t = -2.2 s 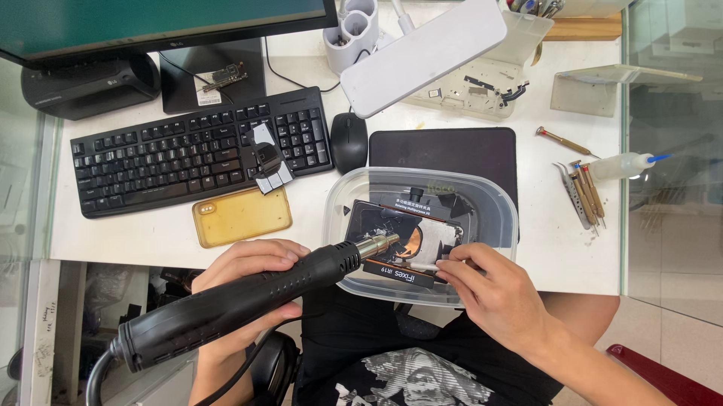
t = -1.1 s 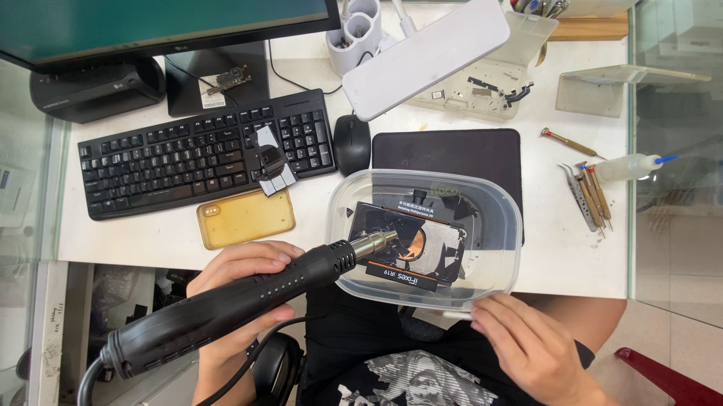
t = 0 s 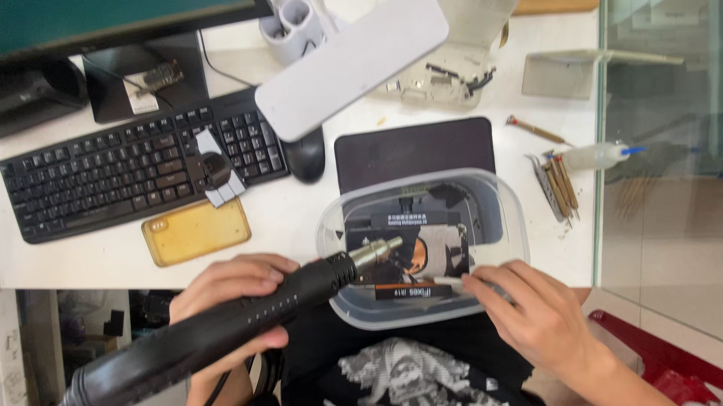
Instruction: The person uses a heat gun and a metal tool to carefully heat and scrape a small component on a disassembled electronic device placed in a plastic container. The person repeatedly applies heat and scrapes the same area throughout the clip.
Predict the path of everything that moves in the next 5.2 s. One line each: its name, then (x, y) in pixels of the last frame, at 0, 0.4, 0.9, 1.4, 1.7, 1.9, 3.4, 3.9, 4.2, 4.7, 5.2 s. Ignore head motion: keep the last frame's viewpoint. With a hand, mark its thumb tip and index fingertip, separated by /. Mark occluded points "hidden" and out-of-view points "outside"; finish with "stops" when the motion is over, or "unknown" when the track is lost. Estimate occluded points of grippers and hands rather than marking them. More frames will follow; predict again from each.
black heat gun: (232, 325) (231, 325) (244, 331) (246, 337) (248, 337) (246, 337) (235, 339) stops
thin metal scraping tool: (454, 281) (470, 262) (454, 271) (448, 276) (464, 273) (453, 278) (446, 271) (446, 272) (448, 272) (445, 271) (441, 267)
left hand: (294, 333)/(273, 281) (308, 327)/(286, 279) (310, 336)/(288, 289) (308, 350)/(288, 298) (312, 344)/(291, 294) (310, 343)/(290, 295) (302, 347)/(282, 296) stops
right hand: (486, 297)/(473, 279) (489, 268)/(483, 259) (472, 279)/(466, 267) (464, 287)/(460, 272) (496, 283)/(478, 271) (482, 288)/(466, 272) (468, 282)/(457, 267) (469, 283)/(455, 266) (477, 281)/(458, 268) (482, 277)/(457, 264) (473, 272)/(447, 262)

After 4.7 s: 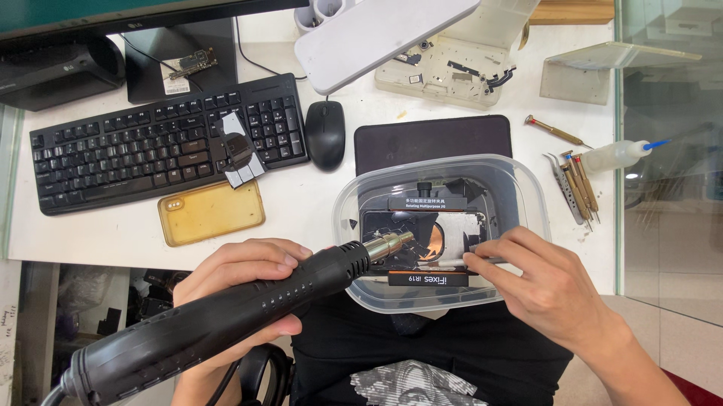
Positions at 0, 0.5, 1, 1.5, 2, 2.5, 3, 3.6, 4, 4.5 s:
left hand: (305, 322)/(287, 267) (305, 319)/(286, 265) (303, 320)/(284, 265) (304, 320)/(283, 267) (302, 336)/(284, 282) stops
right hand: (494, 271)/(470, 255) (485, 266)/(460, 252) (480, 284)/(462, 262) (460, 278)/(460, 263) (467, 278)/(468, 263) (461, 287)/(468, 275) (462, 286)/(469, 277) (463, 282)/(463, 270) (464, 280)/(462, 268) (458, 288)/(460, 273)

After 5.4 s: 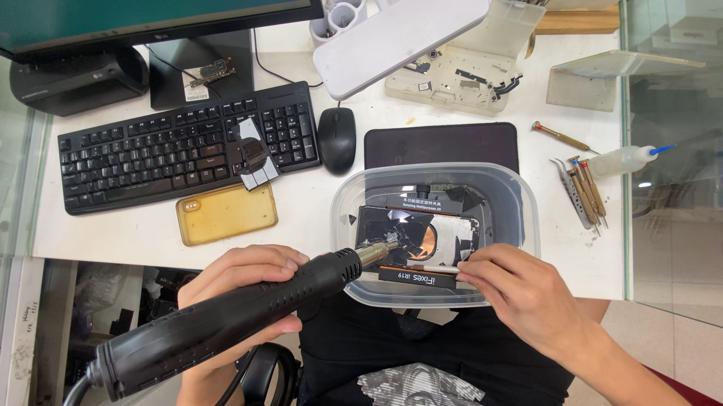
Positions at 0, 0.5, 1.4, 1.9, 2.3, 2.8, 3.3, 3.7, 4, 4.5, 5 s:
thin metal scraping tool: (451, 270) (451, 270) (448, 269) (448, 267) (445, 268) (438, 264) (440, 268) (439, 264) (436, 263) (429, 259) (439, 262)
right hand: (463, 282)/(467, 269) (463, 281)/(467, 270) (457, 278)/(459, 264) (458, 274)/(453, 263) (457, 272)/(452, 262) (451, 274)/(450, 264) (450, 279)/(454, 267) (452, 270)/(448, 261) (443, 266)/(446, 259) (438, 263)/(441, 257) (451, 271)/(454, 261)

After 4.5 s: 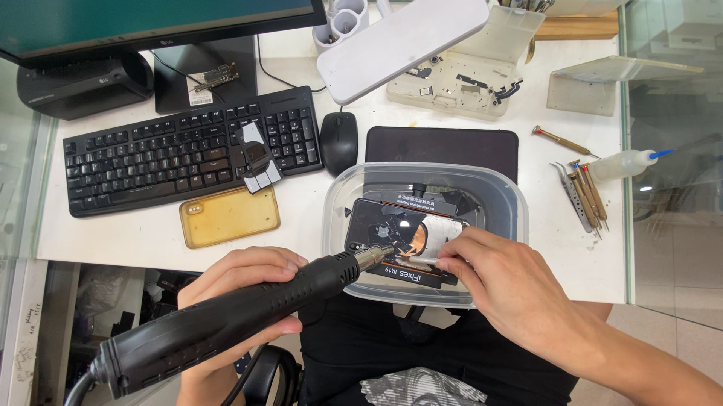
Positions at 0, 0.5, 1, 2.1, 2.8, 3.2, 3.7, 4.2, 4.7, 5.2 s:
black heat gun: (245, 310) (244, 310) (242, 310) (242, 310) (240, 309) (240, 307) (244, 305) (253, 299) (239, 297) (213, 293)
thin metal scraping tool: (430, 261) (440, 264) (438, 262) (453, 264) (444, 257) (452, 262) (463, 244) (460, 242) (464, 250) (428, 223)
left hand: (310, 318)/(290, 272) (308, 319)/(290, 271) (308, 319)/(288, 272) (307, 317)/(287, 272) (306, 317)/(285, 273) (305, 316)/(285, 270) (308, 316)/(287, 269) (320, 309)/(302, 262) (307, 306)/(283, 259) (288, 296)/(261, 250)
right hand: (439, 265)/(443, 259) (453, 273)/(455, 262) (451, 272)/(452, 261) (466, 272)/(465, 261) (456, 268)/(456, 256) (462, 273)/(463, 260) (479, 256)/(484, 246) (471, 257)/(476, 247) (479, 265)/(482, 252) (443, 235)/(447, 225)

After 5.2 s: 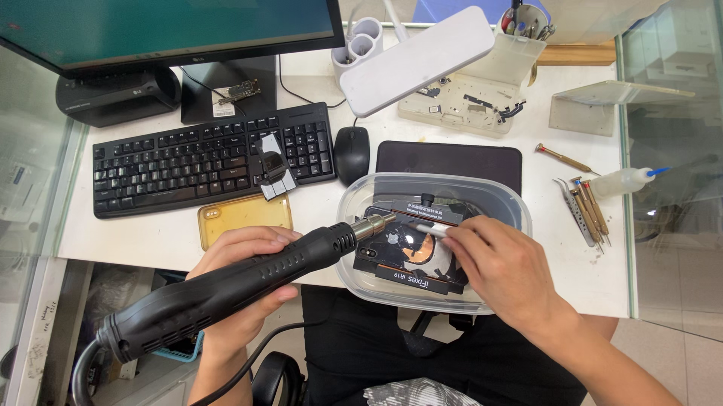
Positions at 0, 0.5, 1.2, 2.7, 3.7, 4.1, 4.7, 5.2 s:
black heat gun: (237, 282) (248, 276) (456, 273) (263, 282) stops
thin metal scraping tool: (435, 231) (432, 229) (590, 319) (445, 266) (474, 273) (495, 253) (484, 277) (470, 295)
left hand: (305, 288)/(281, 246) (307, 282)/(287, 243) (468, 295)/(467, 263) (315, 295)/(298, 255) stops
right hand: (449, 243)/(452, 233) (445, 240)/(450, 233) (598, 325)/(602, 320) (463, 282)/(461, 266) (506, 288)/(495, 272) (510, 274)/(506, 262) (498, 295)/(495, 278) (482, 317)/(487, 299)

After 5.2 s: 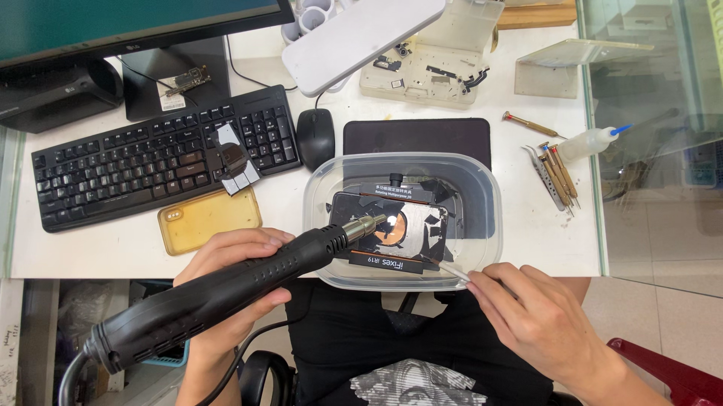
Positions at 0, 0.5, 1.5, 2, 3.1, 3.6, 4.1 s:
thin metal scraping tool: (459, 274) (466, 262) (455, 249) (464, 232) (447, 229) (456, 228) (463, 227)
clear plastic container: (403, 221) (403, 221) (403, 221) (403, 221) (437, 226) stops
cracked phone clamped in black repair holder: (387, 228) (387, 228) (387, 228) (387, 228) (419, 236) stops
right hand: (472, 295)/(476, 276) (478, 282)/(481, 264) (471, 270)/(477, 256) (478, 249)/(487, 238) (460, 245)/(462, 229) (470, 244)/(472, 229) (474, 248)/(478, 233)

